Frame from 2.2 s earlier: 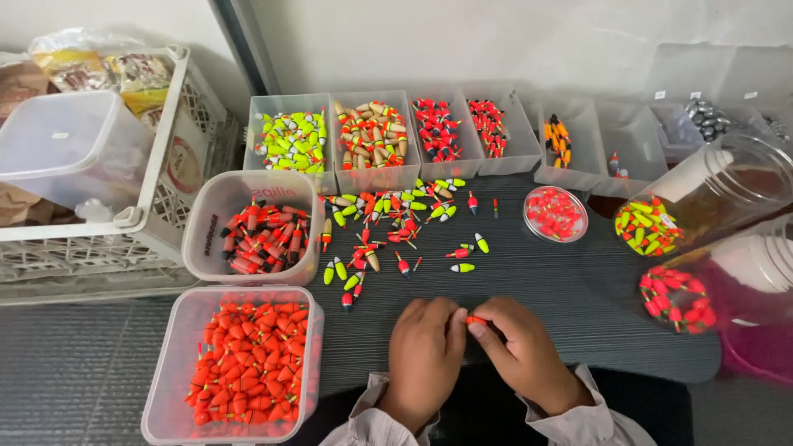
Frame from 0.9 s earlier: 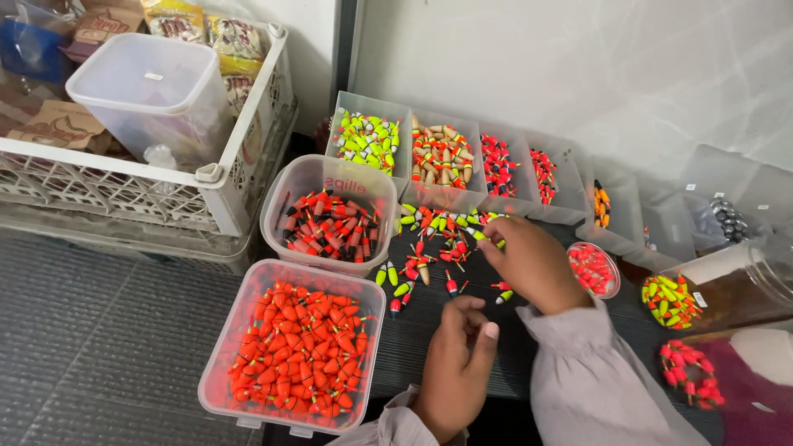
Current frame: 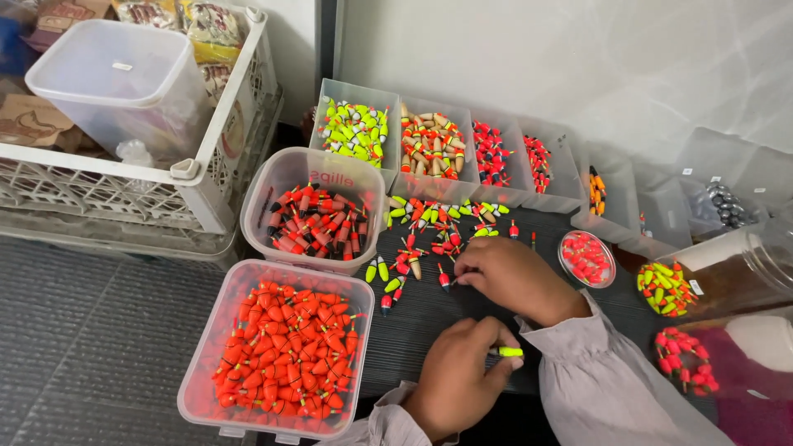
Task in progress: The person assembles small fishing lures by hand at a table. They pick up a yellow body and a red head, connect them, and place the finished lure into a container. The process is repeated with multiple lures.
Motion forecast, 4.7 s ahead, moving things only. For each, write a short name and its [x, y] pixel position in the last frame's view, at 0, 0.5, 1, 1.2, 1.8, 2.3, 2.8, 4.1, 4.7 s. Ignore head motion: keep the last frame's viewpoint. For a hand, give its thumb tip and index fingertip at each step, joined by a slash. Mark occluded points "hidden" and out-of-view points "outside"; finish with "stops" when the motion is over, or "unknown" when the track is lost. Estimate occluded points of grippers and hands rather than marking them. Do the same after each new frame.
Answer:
yellow float with white tip: [509, 352] [480, 325] [473, 333] [477, 335] [464, 333] [482, 337] [481, 332] [448, 194] hidden
thin float stem: [454, 282] [514, 309] [514, 336] [521, 338] hidden hidden hidden hidden hidden
left hand: [516, 362]/[511, 349] [491, 327]/[495, 321] [504, 327]/[507, 329] [507, 329]/[511, 332] [503, 333]/[496, 329] [508, 332]/[507, 337] [516, 337]/[509, 321] [490, 327]/[469, 296] [497, 337]/[490, 320]
right hand: [463, 278]/[460, 278] [523, 321]/[511, 306] [520, 341]/[519, 336] [524, 342]/[525, 337] [519, 339]/[516, 330] [520, 342]/[520, 332] [520, 340]/[517, 332] [476, 203]/[463, 207] [485, 221]/[478, 215]

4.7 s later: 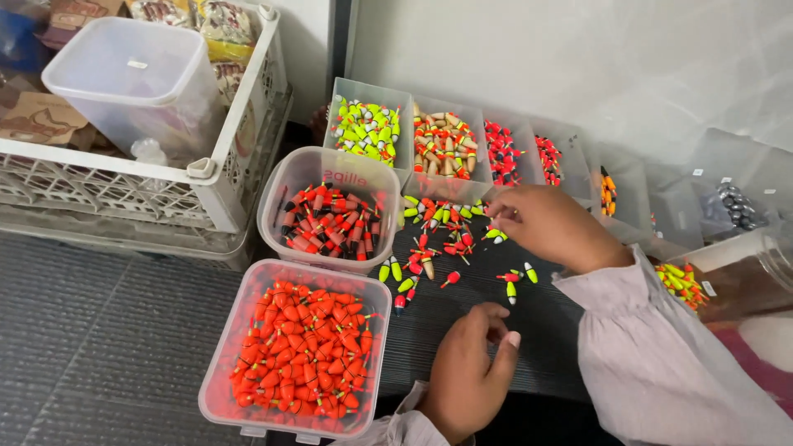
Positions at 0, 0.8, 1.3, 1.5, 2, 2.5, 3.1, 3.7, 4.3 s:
red and green float stem: [576, 243] [576, 243] [581, 235] [582, 232] [591, 228] [598, 226] [670, 322] [617, 316] [562, 307]
yellow float with white tip: hidden hidden hidden hidden hidden hidden [625, 317] [615, 316] [499, 304]
left hand: [513, 338]/[505, 321] [499, 284]/[494, 272] [460, 219]/[457, 209] [459, 219]/[459, 212] [523, 241]/[519, 225] [540, 243]/[547, 233] [623, 321]/[629, 309] [612, 320]/[614, 318] [503, 314]/[496, 305]
right hand: [498, 221]/[491, 215] [553, 241]/[558, 247] [566, 238]/[558, 226] [567, 236]/[559, 225] [572, 231]/[574, 225] [590, 226]/[582, 222] [667, 324]/[651, 323] [628, 317]/[622, 326] [570, 296]/[564, 293]

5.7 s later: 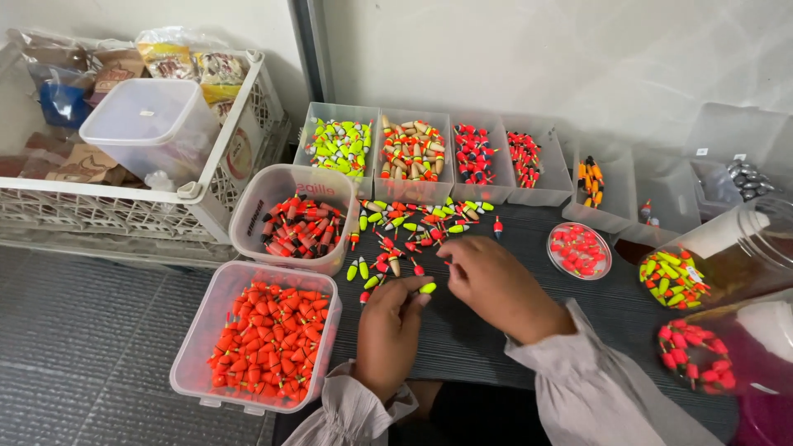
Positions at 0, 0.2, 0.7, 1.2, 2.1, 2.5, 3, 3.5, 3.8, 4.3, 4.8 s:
yellow float with white tip: [426, 289] [443, 309] [450, 315] [451, 315] [443, 316] [437, 310] [388, 177] hidden hidden hidden hidden
thin float stem: [447, 261] [479, 306] [463, 313] hidden hidden hidden hidden hidden hidden hidden hidden
left hand: [423, 297]/[431, 280] [442, 318]/[452, 300] [448, 322]/[456, 308] [442, 318]/[445, 311] [441, 320]/[442, 312] [431, 316]/[438, 300] [437, 321]/[434, 283] [439, 324]/[434, 307] [434, 321]/[432, 292] [415, 301]/[412, 293] [418, 304]/[414, 296]
right hand: [456, 270]/[441, 252] [485, 303]/[478, 296] [468, 316]/[464, 313] [459, 320]/[459, 316] [448, 321]/[450, 316] [447, 320]/[445, 310] [393, 186]/[398, 175] [395, 212]/[395, 220] [405, 226]/[410, 221] [411, 237]/[412, 240] [398, 242]/[403, 242]

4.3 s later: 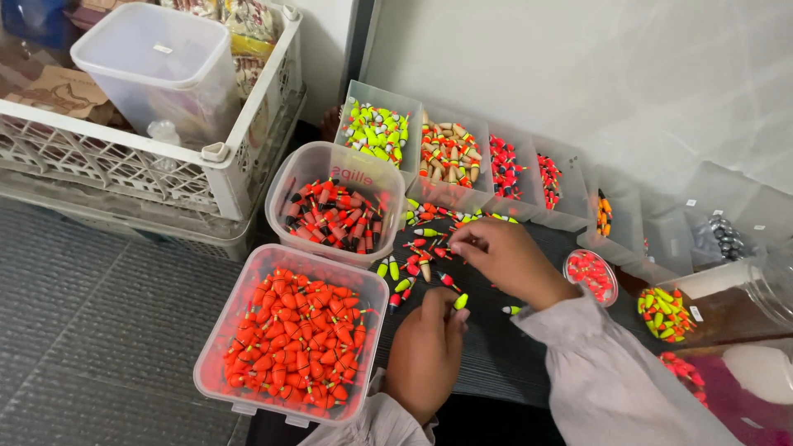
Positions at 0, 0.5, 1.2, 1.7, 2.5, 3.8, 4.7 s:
yellow float with white tip: [460, 302] [464, 305] [471, 316] [472, 319] [486, 324] hidden hidden
yellow float with white tip: [426, 232] [426, 232] [426, 232] [426, 232] [426, 232] [426, 232] [482, 338]
left hand: [461, 314]/[456, 305] [463, 317]/[458, 308] [468, 324]/[469, 315] [476, 329]/[466, 319] [483, 330]/[482, 330] [476, 326]/[460, 337] [497, 335]/[482, 345]
right hand: [454, 245]/[452, 247] [435, 247]/[440, 248] [492, 312]/[486, 306] [485, 319]/[487, 313] [496, 331]/[496, 327] [442, 232]/[440, 229] [498, 347]/[497, 341]

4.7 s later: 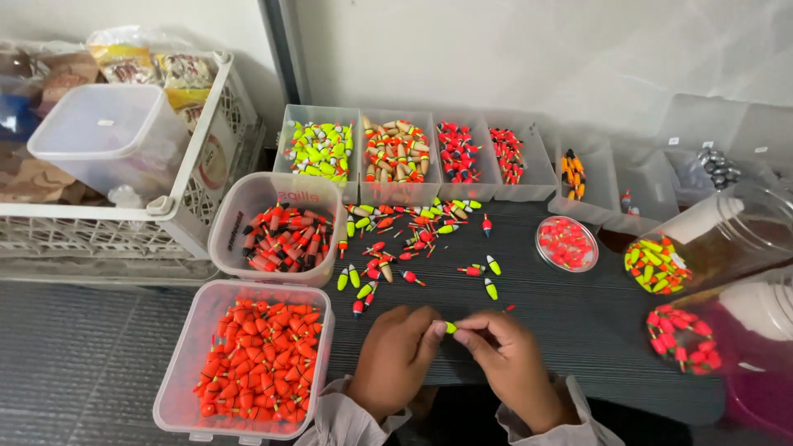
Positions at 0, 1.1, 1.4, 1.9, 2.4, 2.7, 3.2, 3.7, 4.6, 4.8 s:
small red float: hidden hidden hidden hidden hidden [425, 306] [444, 314] [444, 319] hidden hidden
left hand: [444, 325]/[437, 336] [448, 324]/[443, 335] [440, 326]/[438, 326] [439, 324]/[432, 323] [435, 326]/[428, 322] [405, 313]/[416, 334] [439, 318]/[442, 313] [440, 318]/[436, 321] [444, 319]/[437, 308] [444, 325]/[436, 333]
right hand: [457, 334]/[457, 329] [472, 328]/[460, 313] [461, 322]/[444, 313] [348, 157]/[350, 157] [367, 237]/[368, 236] [436, 309]/[435, 303] [453, 320]/[450, 320] [448, 321]/[447, 322] [572, 263]/[569, 253] [474, 261]/[475, 245]

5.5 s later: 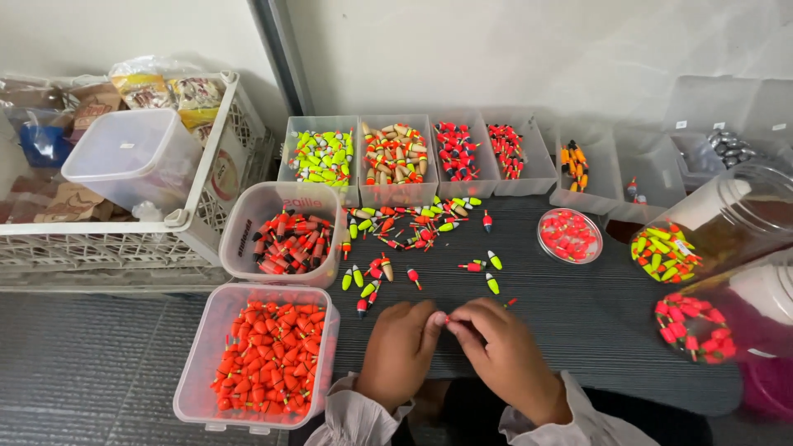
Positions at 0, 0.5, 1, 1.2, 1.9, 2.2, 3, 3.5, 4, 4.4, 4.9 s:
red float with dark tip: [413, 275] [413, 275] [413, 275] [413, 275] [419, 281] [422, 284] [478, 314] [477, 316] [479, 314] [476, 312] [479, 267]
left hand: [443, 313]/[427, 336] [457, 320]/[455, 325] [453, 317]/[452, 328] [454, 319]/[448, 332] [414, 305]/[429, 275] [429, 289]/[431, 281] [500, 330]/[484, 306] [490, 320]/[484, 321] [484, 311]/[479, 328] [474, 308]/[473, 331] [472, 309]/[470, 303]
right hand: [450, 326]/[452, 319] [464, 320]/[462, 328] [461, 323]/[463, 331] [463, 325]/[462, 330] [586, 257]/[588, 236] [562, 281]/[555, 267] [508, 315]/[502, 329] [499, 317]/[499, 335] [500, 317]/[493, 327] [500, 320]/[491, 323] [497, 273]/[493, 283]

